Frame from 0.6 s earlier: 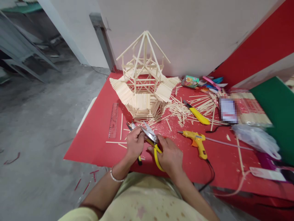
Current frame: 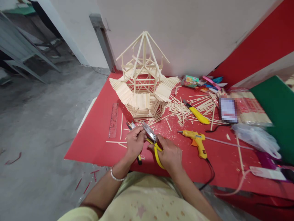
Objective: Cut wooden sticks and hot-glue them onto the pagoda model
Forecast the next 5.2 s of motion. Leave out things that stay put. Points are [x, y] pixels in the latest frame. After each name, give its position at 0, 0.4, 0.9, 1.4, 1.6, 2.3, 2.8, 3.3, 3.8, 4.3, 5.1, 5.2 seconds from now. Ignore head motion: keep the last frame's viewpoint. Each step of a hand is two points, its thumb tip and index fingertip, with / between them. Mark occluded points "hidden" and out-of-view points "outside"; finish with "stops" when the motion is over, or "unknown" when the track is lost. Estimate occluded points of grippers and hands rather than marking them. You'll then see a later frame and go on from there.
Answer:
scissors with yellow and red handles: [155, 142] [156, 141] [156, 141] [158, 142] [163, 140] [164, 141] [163, 156] stops
short wooden stick: [143, 131] [142, 130] [142, 130] [142, 131] [145, 131] [143, 129] [137, 127] [134, 115] [129, 112] [127, 107] stops
left hand: [144, 131]/[147, 134] [144, 131]/[147, 133] [144, 131]/[146, 135] [145, 131]/[147, 133] [148, 132]/[149, 134] [143, 130]/[143, 129] [138, 127]/[141, 128] [134, 120]/[138, 118] [126, 111]/[129, 115] [123, 111]/[125, 110] [126, 113]/[129, 108] [126, 113]/[129, 108]
right hand: [154, 144]/[157, 135] [154, 144]/[159, 134] [154, 144]/[158, 135] [156, 144]/[160, 133] [161, 142]/[165, 132] [166, 147]/[166, 138] [143, 130]/[137, 125] [135, 116]/[133, 114] [132, 116]/[129, 111] [133, 110]/[130, 106] [131, 110]/[126, 102] [131, 110]/[126, 102]

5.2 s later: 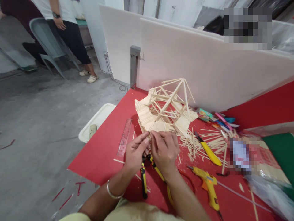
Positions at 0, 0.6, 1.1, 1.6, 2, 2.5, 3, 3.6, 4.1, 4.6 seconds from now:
short wooden stick: [150, 133] [150, 134] [150, 133] [151, 133] [150, 133] [163, 154] [180, 172] [192, 184] [189, 182] [174, 167]
left hand: [148, 140]/[149, 133] [148, 140]/[149, 133] [148, 140]/[149, 133] [147, 140]/[148, 133] [147, 141]/[148, 135] [161, 153]/[161, 153] [182, 172]/[177, 172] [196, 189]/[188, 183] [193, 186]/[185, 182] [179, 169]/[172, 166]
right hand: [153, 138]/[151, 131] [154, 138]/[151, 131] [153, 136]/[152, 131] [153, 135]/[153, 129] [153, 139]/[150, 133] [165, 155]/[162, 153] [184, 177]/[181, 170] [193, 185]/[191, 183] [190, 184]/[188, 182] [184, 192]/[186, 178]

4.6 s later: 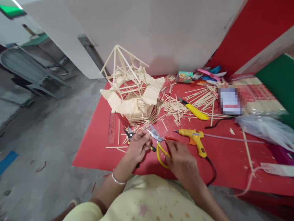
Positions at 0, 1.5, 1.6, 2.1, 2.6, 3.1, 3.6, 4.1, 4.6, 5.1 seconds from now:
scissors with yellow and red handles: [160, 142] [154, 143] [154, 143] [154, 143] [155, 142] [156, 142] [155, 142] stops
short wooden stick: [148, 134] [138, 132] [139, 132] [139, 131] [139, 132] [140, 131] [140, 131] [139, 131] stops
left hand: [151, 134]/[149, 135] [143, 131]/[142, 133] [142, 131]/[142, 134] [142, 131]/[144, 133] [143, 131]/[144, 133] [145, 131]/[144, 131] [144, 130]/[144, 132] [143, 130]/[143, 132] stops
right hand: [168, 152]/[167, 140] [152, 148]/[156, 135] [152, 148]/[156, 135] [153, 148]/[156, 136] [154, 147]/[157, 135] [155, 146]/[158, 135] [154, 148]/[156, 136] stops

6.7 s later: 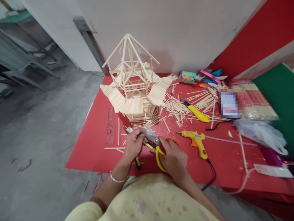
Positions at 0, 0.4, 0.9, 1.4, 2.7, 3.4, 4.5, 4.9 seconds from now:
scissors with yellow and red handles: [158, 144] [158, 144] [160, 145] [165, 144] stops
yellow utility knife: [196, 112] [196, 112] [196, 112] [196, 112] [168, 134] [168, 133] [162, 141] [162, 140]
short wooden stick: [142, 133] [142, 133] [144, 132] [149, 133] [151, 132] [154, 135] [145, 134] [144, 135]
left hand: [146, 133]/[147, 135] [146, 132]/[147, 134] [147, 133]/[147, 134] [151, 134]/[151, 135] [153, 133]/[152, 138] [154, 137]/[155, 137] [149, 132]/[150, 136] [150, 133]/[150, 138]
right hand: [158, 147]/[160, 137] [157, 148]/[160, 137] [161, 149]/[163, 138] [170, 153]/[172, 143] [158, 135]/[158, 132] [157, 135]/[160, 132] [161, 143]/[161, 138] [161, 143]/[163, 137]

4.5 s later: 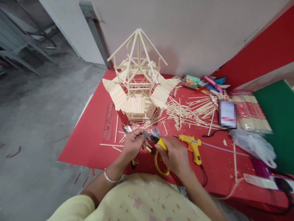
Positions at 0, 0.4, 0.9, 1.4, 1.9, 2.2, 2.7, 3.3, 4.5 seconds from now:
yellow utility knife: [160, 143] [160, 142] [160, 143] [167, 141] [161, 144] [172, 139] [159, 144] [159, 144] [165, 140]
right hand: [159, 145]/[159, 140] [158, 145]/[161, 139] [158, 146]/[161, 140] [164, 144]/[167, 138] [158, 147]/[160, 141] [168, 142]/[172, 137] [156, 146]/[157, 144] [156, 146]/[158, 145] [164, 142]/[164, 140]

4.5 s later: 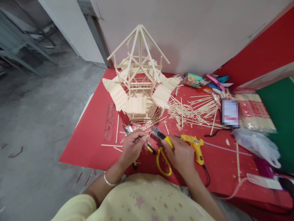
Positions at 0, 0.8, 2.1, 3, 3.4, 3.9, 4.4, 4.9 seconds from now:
yellow utility knife: [167, 141] [161, 145] [181, 117] [182, 122] stops
short wooden stick: [147, 136] [145, 136] [145, 130] [124, 121] [121, 114] [121, 113] stops
left hand: [148, 135]/[148, 139] [148, 135]/[149, 141] [144, 132]/[144, 133] [122, 124]/[129, 119] [117, 121]/[121, 115] [118, 120]/[122, 114] stops
right hand: [166, 143]/[166, 140] [158, 147]/[159, 144] [182, 122]/[185, 117] [128, 122]/[125, 119] [125, 116]/[121, 111] [124, 115]/[120, 109] stops

